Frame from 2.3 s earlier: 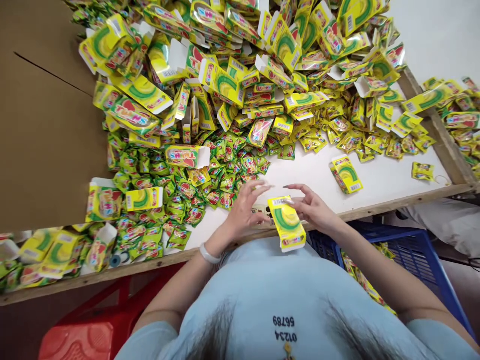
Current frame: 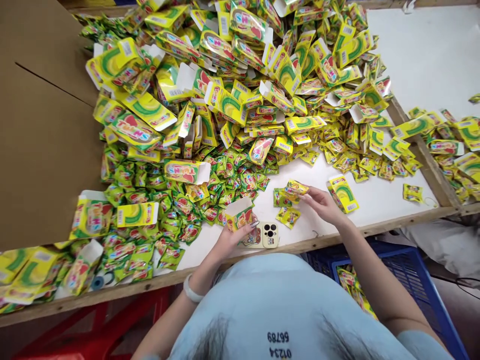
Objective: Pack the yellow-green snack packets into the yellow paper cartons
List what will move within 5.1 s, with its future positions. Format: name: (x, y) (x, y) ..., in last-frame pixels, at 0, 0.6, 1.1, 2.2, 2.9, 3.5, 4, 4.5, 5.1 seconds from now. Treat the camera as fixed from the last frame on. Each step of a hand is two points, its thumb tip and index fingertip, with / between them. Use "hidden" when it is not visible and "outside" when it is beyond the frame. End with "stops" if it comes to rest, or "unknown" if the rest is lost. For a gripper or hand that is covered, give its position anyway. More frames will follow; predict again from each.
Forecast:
yellow paper carton: hidden (245, 207) (245, 201) (258, 196) (264, 222) (269, 230) (268, 226) (417, 168) hidden
small bunch of yellow snack packets: (294, 190) (285, 200) (278, 195) (273, 190) (274, 207) (273, 220) hidden hidden hidden
yellow snack packet: (288, 217) (288, 217) (288, 217) (288, 217) (288, 217) (288, 217) (288, 217) (288, 217) (301, 212)
right hand: (300, 198)/(298, 200) (290, 204)/(299, 200) (284, 196)/(289, 200) (275, 192)/(275, 192) (280, 209)/(272, 212) (279, 220)/(278, 226) (276, 225)/(277, 213) (393, 185)/(408, 179) (297, 215)/(302, 208)

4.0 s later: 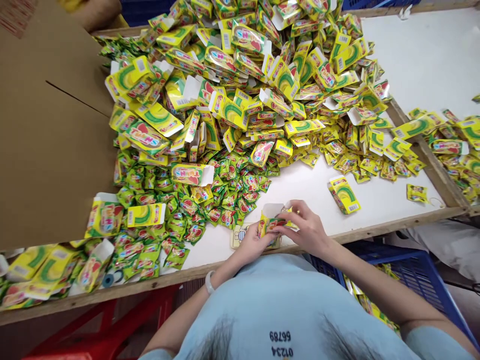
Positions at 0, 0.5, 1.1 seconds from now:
yellow paper carton: (270, 225) (420, 168) hidden
yellow snack packet: (290, 218) (290, 218) (303, 212)
left hand: (282, 233)/(278, 228) (280, 230)/(280, 224) (261, 189)/(261, 186)
right hand: (278, 223)/(279, 212) (396, 185)/(412, 180) (299, 215)/(305, 209)

